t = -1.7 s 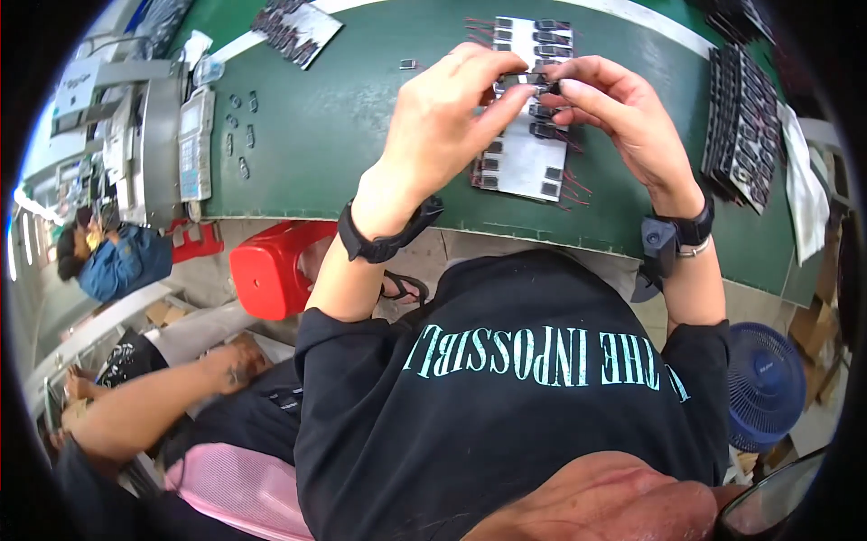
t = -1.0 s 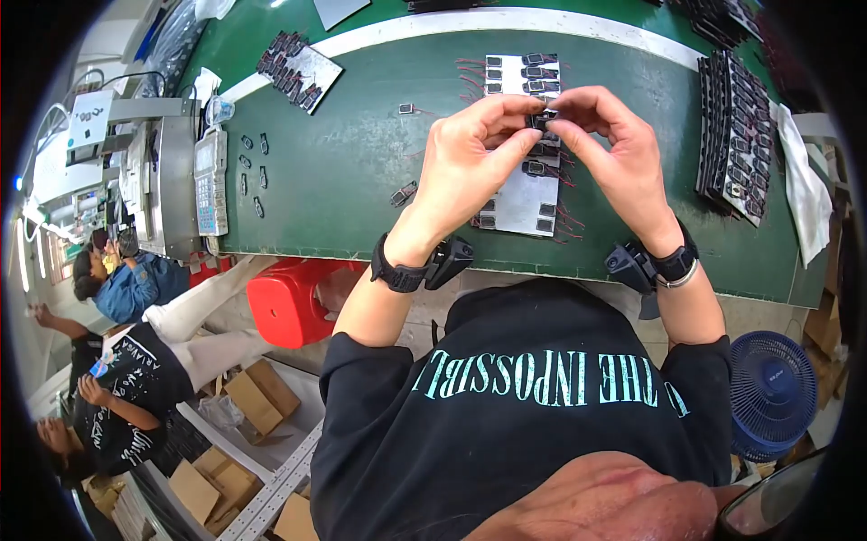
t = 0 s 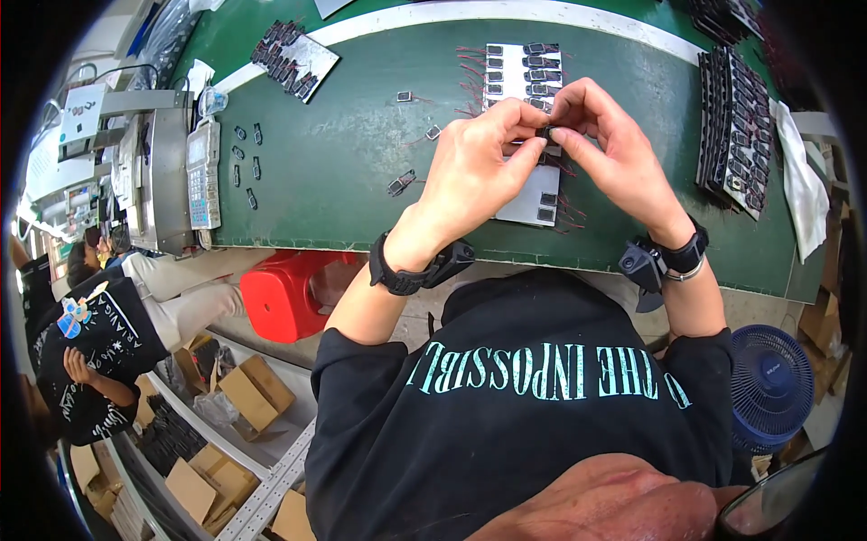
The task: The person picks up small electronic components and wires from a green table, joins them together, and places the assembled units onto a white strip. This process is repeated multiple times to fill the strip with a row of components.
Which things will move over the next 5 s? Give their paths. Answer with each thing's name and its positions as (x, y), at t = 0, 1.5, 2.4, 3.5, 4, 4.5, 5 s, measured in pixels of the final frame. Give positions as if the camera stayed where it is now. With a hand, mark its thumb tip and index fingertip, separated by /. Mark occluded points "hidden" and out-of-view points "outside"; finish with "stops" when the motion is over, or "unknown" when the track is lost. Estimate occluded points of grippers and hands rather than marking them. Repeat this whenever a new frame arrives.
black plastic housing: (543, 133) (552, 181) stops
black plastic housing: (256, 166) (256, 166) (257, 176) (564, 154) (562, 158) (572, 172) (565, 163)
small wired speaker: (547, 199) (548, 191) (621, 137) (564, 143) (560, 144) (565, 158) (559, 149)
left hand: (537, 141)/(535, 121) (456, 142)/(454, 128) (258, 184)/(248, 184) (546, 160)/(546, 127) (546, 163)/(546, 133) (552, 172)/(550, 144) (546, 164)/(545, 140)
right hand: (554, 136)/(547, 107) (567, 198)/(560, 182) (631, 143)/(621, 128) (585, 146)/(570, 128) (579, 150)/(573, 134) (578, 160)/(570, 150) (581, 153)/(571, 140)

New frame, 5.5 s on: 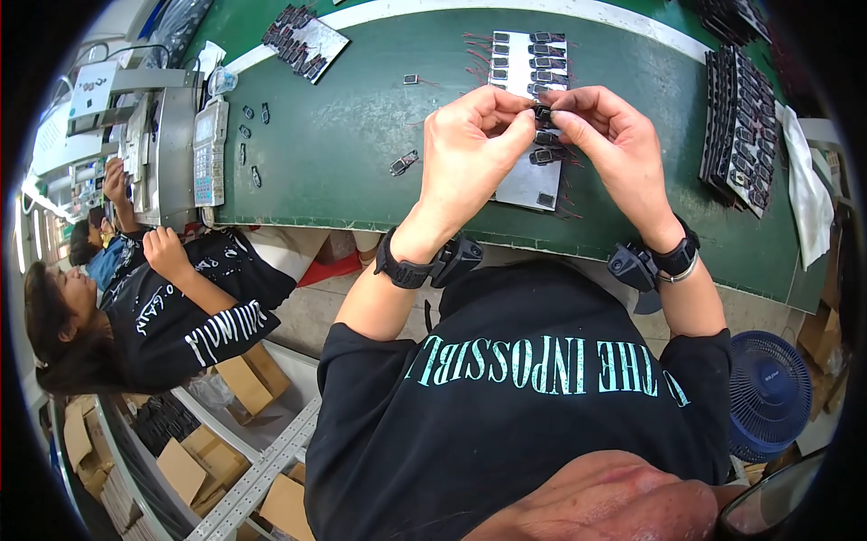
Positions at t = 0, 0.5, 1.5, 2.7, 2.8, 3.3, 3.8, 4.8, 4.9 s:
black plastic housing: (540, 115) (542, 115) (542, 111) (534, 131) (537, 150) (552, 185) (552, 213) stops
small wired speaker: (543, 114) (543, 115) (542, 111) (535, 129) (539, 148) hidden hidden hidden hidden
black plastic housing: (256, 176) (256, 176) (256, 176) (256, 176) (256, 176) (256, 176) (256, 176) (539, 154) (551, 160)
small wired speaker: (545, 200) (545, 200) (545, 200) (545, 200) (545, 200) (545, 200) (563, 227) (553, 147) (559, 152)
left hand: (528, 117)/(528, 111) (531, 117)/(529, 109) (532, 121)/(532, 108) (528, 143)/(522, 132) (525, 157)/(521, 148) (538, 181)/(535, 174) (404, 167)/(395, 164) (534, 166)/(531, 133) (544, 171)/(544, 138)
right hand: (563, 117)/(555, 109) (557, 119)/(554, 112) (555, 115)/(554, 107) (551, 143)/(543, 122) (565, 148)/(557, 127) (566, 221)/(565, 207) (568, 231)/(569, 224) (572, 158)/(564, 142) (574, 163)/(569, 147)

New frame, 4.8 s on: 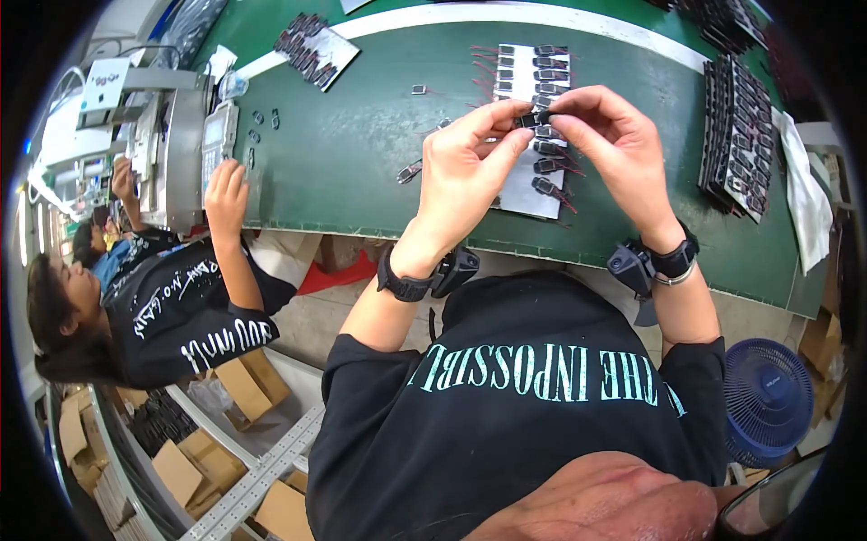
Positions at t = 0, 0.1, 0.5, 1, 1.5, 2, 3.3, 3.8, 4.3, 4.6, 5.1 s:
black plastic housing: (546, 187) (546, 187) (546, 187) (546, 187) (546, 187) (546, 187) (546, 187) (546, 187) (546, 187) (546, 187) (558, 215)
black plastic housing: (528, 120) (542, 125) (550, 136) (551, 147) (549, 139) (550, 138) (552, 167) (560, 192) (547, 254) (566, 261) (566, 240)
small wired speaker: (545, 116) (552, 122) (553, 135) (554, 144) (552, 138) (554, 137) hidden hidden hidden hidden hidden
left hand: (524, 135)/(519, 102) (536, 141)/(534, 107) (543, 148)/(543, 121) (543, 156)/(542, 133) (542, 148)/(543, 125) (546, 147)/(548, 123) (547, 179)/(542, 167) (552, 198)/(543, 185) (529, 241)/(529, 231) (546, 250)/(548, 242) (548, 243)/(552, 236)
right hand: (563, 123)/(554, 107) (567, 129)/(560, 112) (568, 138)/(562, 126) (567, 146)/(558, 130) (570, 138)/(560, 128) (574, 141)/(562, 128) (582, 162)/(575, 141) (576, 190)/(565, 165) (660, 199)/(651, 171) (620, 234)/(612, 216) (587, 231)/(578, 215)

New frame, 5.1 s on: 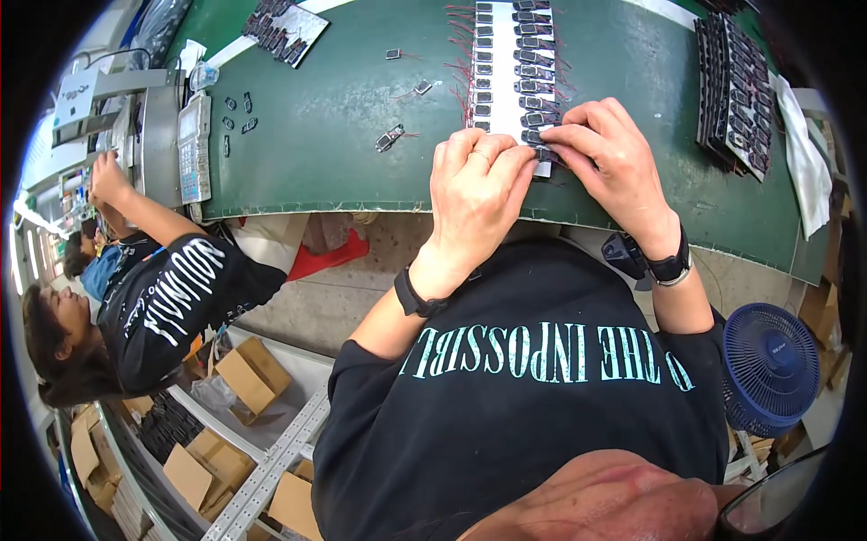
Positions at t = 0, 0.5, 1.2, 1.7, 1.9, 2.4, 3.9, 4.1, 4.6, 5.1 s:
black plastic housing: (534, 137) (527, 119) (519, 98) stops
black plastic housing: (545, 154) (535, 127) (519, 116) stops
small wired speaker: (423, 87) (423, 87) (423, 87) (423, 87) (423, 87) (423, 87) (423, 87) (423, 87) (420, 60) (505, 35)
bunch of black plastic housings: (237, 118) (237, 118) (237, 118) (237, 118) (237, 118) (237, 118) (237, 118) (237, 118) (242, 104) (261, 99)
left hand: (527, 166)/(530, 155) (513, 139)/(513, 123) (514, 158)/(519, 142) (516, 157)/(523, 144) (510, 153)/(514, 139) (384, 114)/(378, 100) (344, 100)/(339, 91) (318, 111)/(315, 104) (245, 109)/(224, 99) (305, 100)/(274, 71)
right hand: (567, 148)/(555, 130) (556, 114)/(542, 97) outside outside outside (584, 8)/(543, 0) (583, 63)/(548, 56) (555, 41)/(528, 32) (429, 54)/(413, 48) (422, 56)/(406, 45)

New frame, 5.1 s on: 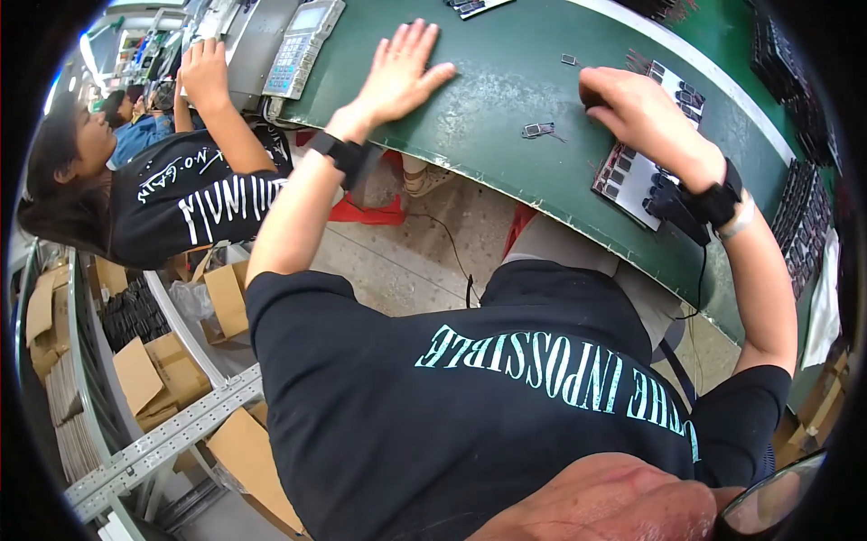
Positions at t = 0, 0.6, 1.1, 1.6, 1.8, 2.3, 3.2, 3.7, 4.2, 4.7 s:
black housing with wired speaker: (538, 130) (547, 134) (541, 122) (650, 69) (660, 50) (650, 51) (623, 35) (607, 28) stops
small wired speaker: (668, 135) (752, 183) (748, 171) (743, 174) (743, 174) (754, 129) (730, 128) (735, 126) (739, 129) (726, 129)
bunch of black plastic housings: (424, 51) (504, 85) stops
black plastic housing: hidden hidden hidden hidden hidden hidden hidden hidden (488, 57) (601, 67)
small wired speaker: (656, 69) (656, 69) (656, 69) (656, 69) (656, 69) (656, 69) (655, 72) (607, 74) (577, 132) (577, 132)
left hand: (449, 70)/(429, 25) (523, 132)/(528, 114) (519, 132)/(518, 115) (622, 66)/(621, 54) (638, 43)/(634, 33) (638, 47)/(636, 45) (651, 68)/(647, 53) (603, 66)/(597, 60) (493, 59)/(478, 54) (591, 72)/(592, 70)
right hand: (598, 108)/(591, 91) (748, 191)/(744, 168) (750, 185)/(745, 160) (742, 181)/(738, 161) (742, 178)/(738, 158) (750, 132)/(740, 106) (729, 133)/(723, 113) (736, 133)/(731, 114) (739, 136)/(729, 116) (728, 138)/(716, 124)

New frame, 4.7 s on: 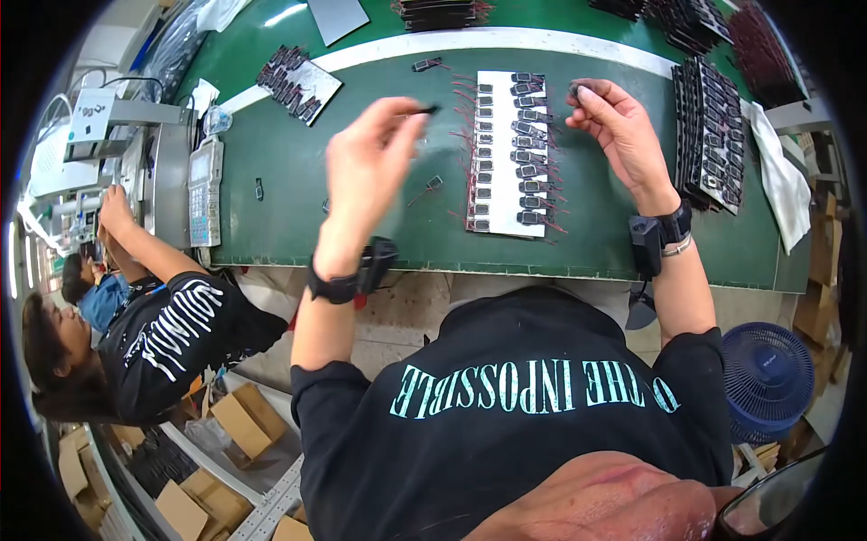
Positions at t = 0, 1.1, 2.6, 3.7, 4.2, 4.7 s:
small wired speaker: (576, 91) (540, 100) (542, 117) (415, 38) (474, 60) hidden
black plastic housing: (428, 110) (535, 101) (538, 118) (412, 39) (472, 60) hidden
small wired speaker: (485, 88) (485, 88) (485, 88) (487, 80) (569, 38) (595, 81)
left hand: (420, 121)/(423, 117) (528, 111)/(532, 88) (535, 125)/(539, 109) (404, 48)/(403, 36) (454, 59)/(456, 50) (456, 60)/(453, 47)
right hand: (587, 97)/(571, 89) (556, 99)/(546, 91) (552, 117)/(546, 102) (495, 82)/(490, 69) (575, 61)/(569, 43) (603, 85)/(593, 74)

